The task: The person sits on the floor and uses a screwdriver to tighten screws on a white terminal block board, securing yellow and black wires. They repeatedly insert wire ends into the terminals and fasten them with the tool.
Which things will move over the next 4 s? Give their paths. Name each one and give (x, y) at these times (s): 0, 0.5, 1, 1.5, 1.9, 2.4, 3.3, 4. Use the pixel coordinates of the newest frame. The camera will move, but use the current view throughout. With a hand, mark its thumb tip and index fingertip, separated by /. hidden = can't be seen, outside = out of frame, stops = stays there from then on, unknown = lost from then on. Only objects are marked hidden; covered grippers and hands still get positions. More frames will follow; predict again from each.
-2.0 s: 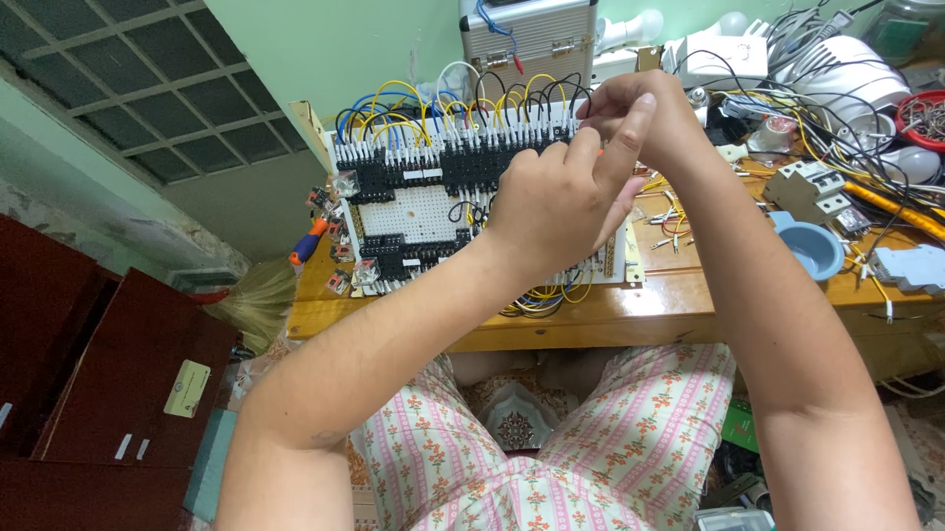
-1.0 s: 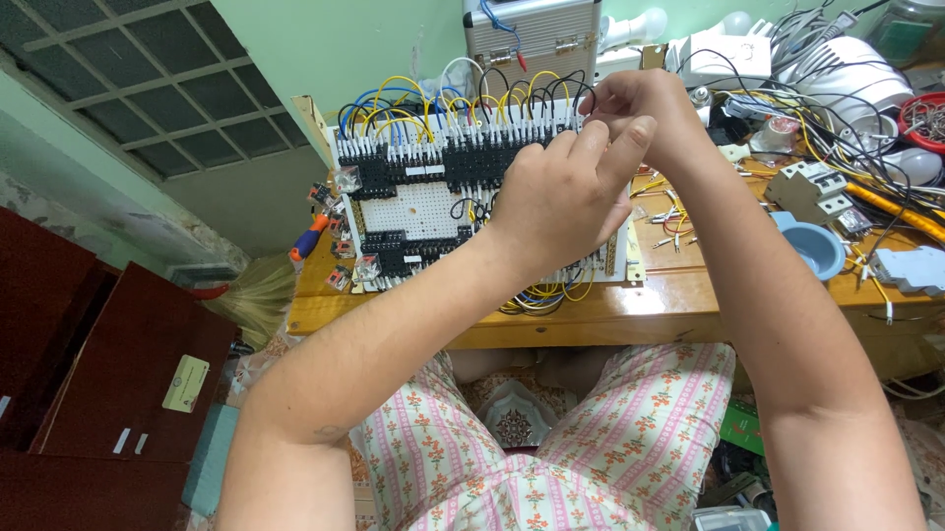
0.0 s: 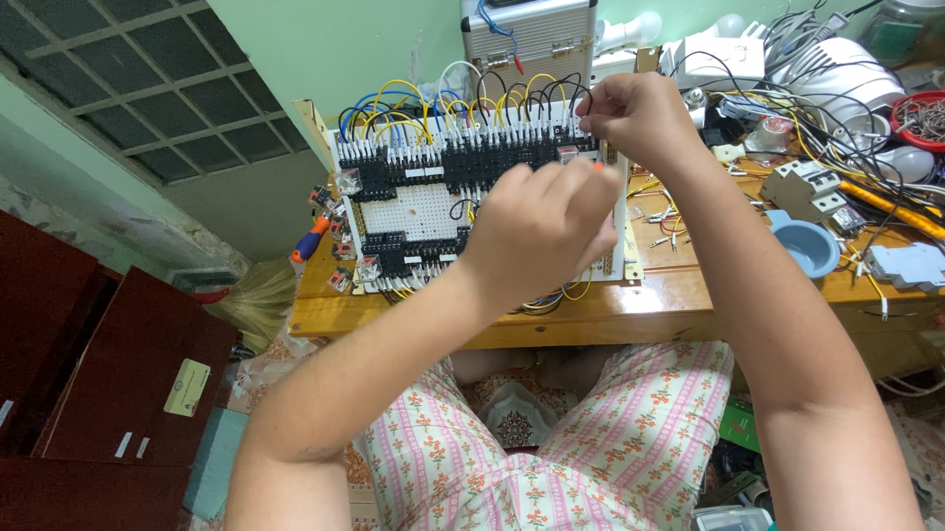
orange and blue screwdriver: (596, 170) (505, 332) (413, 351) (416, 351) (418, 352) (425, 351) (428, 354) hidden
left hand: (602, 208)/(599, 183) (505, 352)/(492, 329) (408, 364)/(393, 349) (410, 364)/(395, 348) (413, 364)/(399, 348) (415, 365)/(401, 348) (419, 367)/(407, 350) (420, 368)/(409, 352)

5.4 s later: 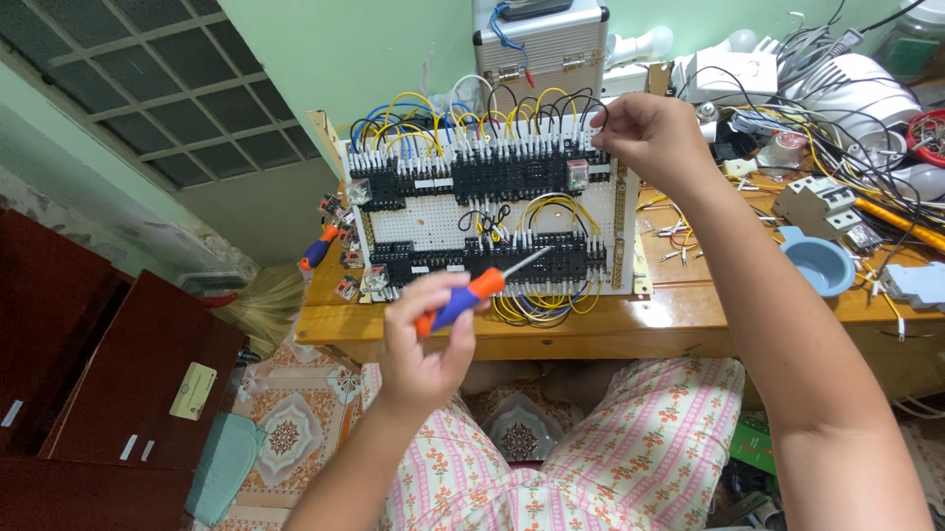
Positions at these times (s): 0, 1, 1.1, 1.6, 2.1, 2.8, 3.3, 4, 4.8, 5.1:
orange and blue screwdriver: (472, 294) (579, 177) (579, 175) (584, 170) (587, 166) hidden hidden hidden hidden hidden
left hand: (467, 320)/(447, 299) (570, 196)/(583, 160) (569, 193)/(581, 159) (574, 186)/(588, 151) (578, 180)/(599, 146) (590, 181)/(636, 151) (639, 169)/(624, 175) (628, 179)/(645, 144) (623, 195)/(647, 145) (632, 184)/(638, 140)
right hand: (594, 140)/(600, 133) (592, 144)/(596, 138) (594, 145)/(595, 138) (595, 141)/(593, 138) (593, 137)/(592, 133) (598, 147)/(594, 136) (591, 140)/(593, 133) (615, 146)/(591, 138) (608, 141)/(598, 123) (607, 138)/(600, 123)

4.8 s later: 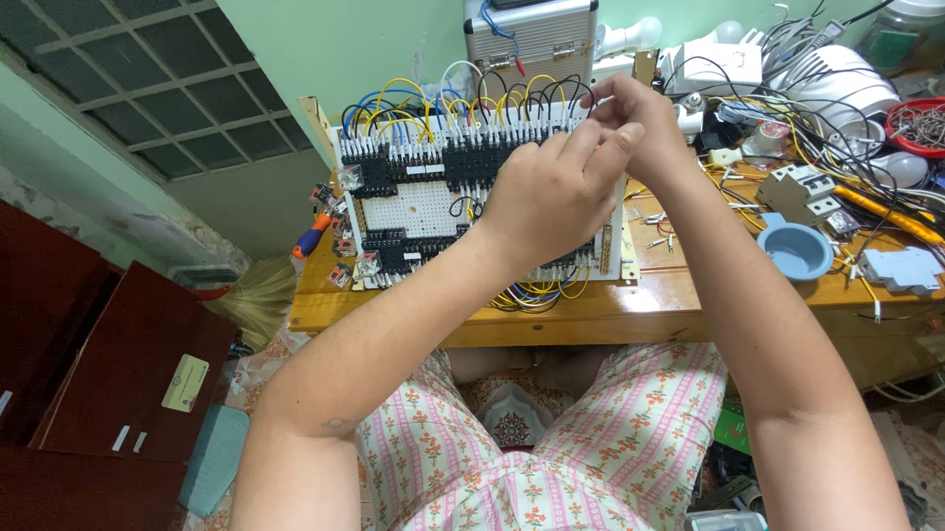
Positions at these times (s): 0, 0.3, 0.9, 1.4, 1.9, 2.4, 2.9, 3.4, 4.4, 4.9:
orange and blue screwdriver: hidden hidden hidden (589, 145) (592, 156) (586, 161) (590, 160) (582, 202) (476, 343) (479, 350)
left hand: (610, 178)/(632, 128) (619, 168)/(623, 124) (609, 175)/(622, 129) (633, 177)/(608, 135) (634, 183)/(617, 138) (616, 187)/(610, 149) (597, 179)/(617, 150) (596, 230)/(611, 197) (471, 360)/(460, 332) (474, 365)/(461, 335)
right hand: (597, 128)/(586, 110) (596, 125)/(589, 110) (601, 132)/(583, 116) (601, 133)/(595, 121) (589, 125)/(587, 116) (584, 130)/(585, 122) (580, 127)/(587, 119) (579, 125)/(589, 119) (583, 128)/(584, 122) (586, 133)/(580, 129)

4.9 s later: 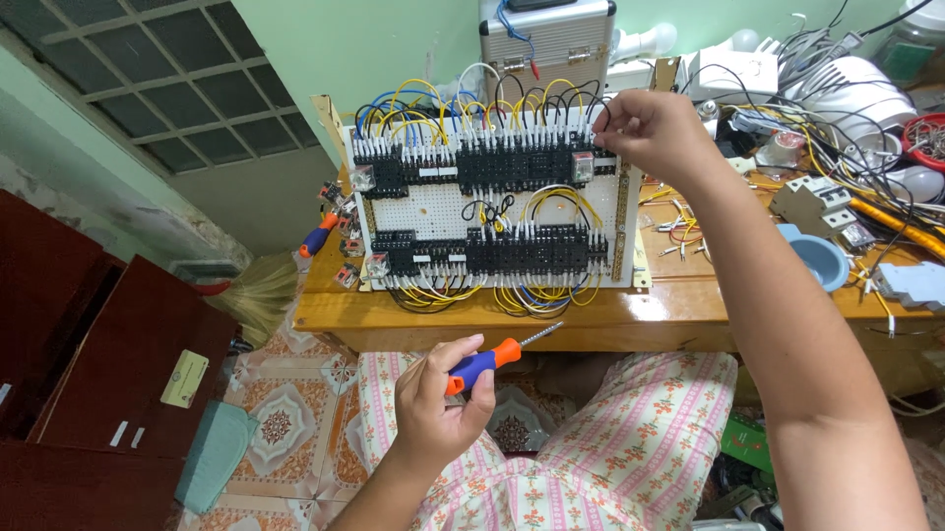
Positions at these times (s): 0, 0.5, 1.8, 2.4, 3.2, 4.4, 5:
orange and blue screwdriver: (493, 358) (541, 195) (639, 205) hidden hidden (608, 157) (645, 180)
left hand: (488, 374)/(475, 343) (536, 214)/(520, 172) (638, 199)/(694, 199) (625, 194)/(673, 173) (631, 197)/(677, 176) (647, 179)/(656, 128) (633, 190)/(638, 141)
right hand: (603, 140)/(597, 136) (599, 142)/(619, 125) (597, 133)/(615, 110) (607, 133)/(604, 128) stops

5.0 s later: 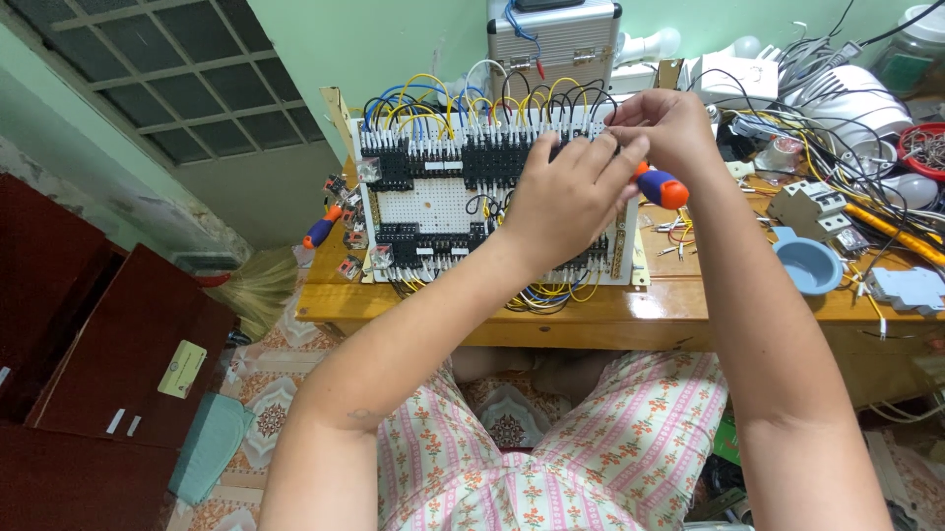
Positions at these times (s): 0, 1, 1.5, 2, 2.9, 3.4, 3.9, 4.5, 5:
orange and blue screwdriver: (647, 178) (660, 187) (535, 292) (402, 381) (421, 386) stops
left hand: (635, 188)/(640, 140) (635, 170)/(688, 152) (557, 306)/(531, 272) (402, 386)/(389, 367) (409, 381)/(405, 372) (411, 381)/(405, 369) stops
right hand: (613, 133)/(611, 125) (608, 130)/(616, 121) (602, 135)/(613, 128) (602, 126)/(615, 118) (608, 136)/(624, 114) (611, 152)/(612, 143) (611, 164)/(647, 124) (648, 194)/(656, 176) (646, 201)/(639, 191)

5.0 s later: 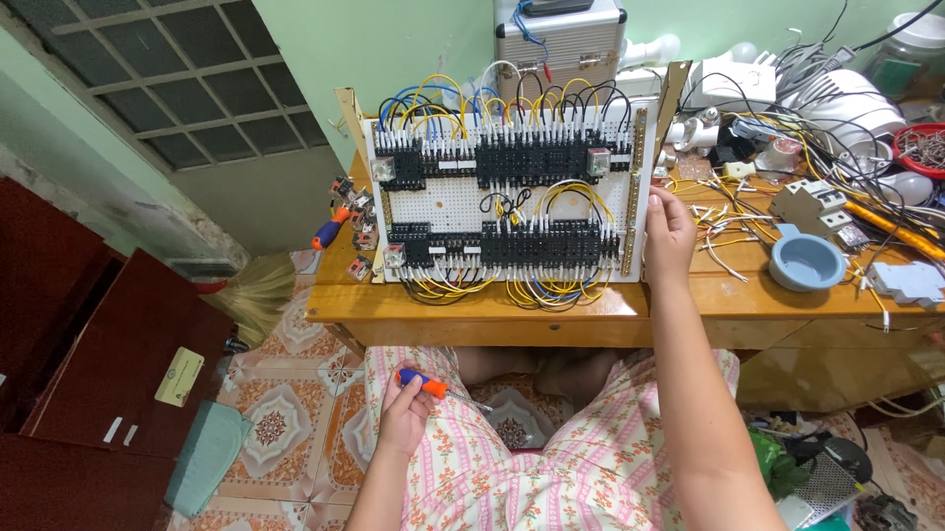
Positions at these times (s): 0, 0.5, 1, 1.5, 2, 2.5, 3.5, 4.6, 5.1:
right hand: (653, 199)/(645, 190) (652, 201)/(644, 194) (651, 200)/(643, 194) (651, 201)/(644, 195) (651, 201)/(643, 194) (652, 202)/(644, 194) (688, 197)/(694, 230) (692, 225)/(700, 214) (683, 232)/(676, 211)

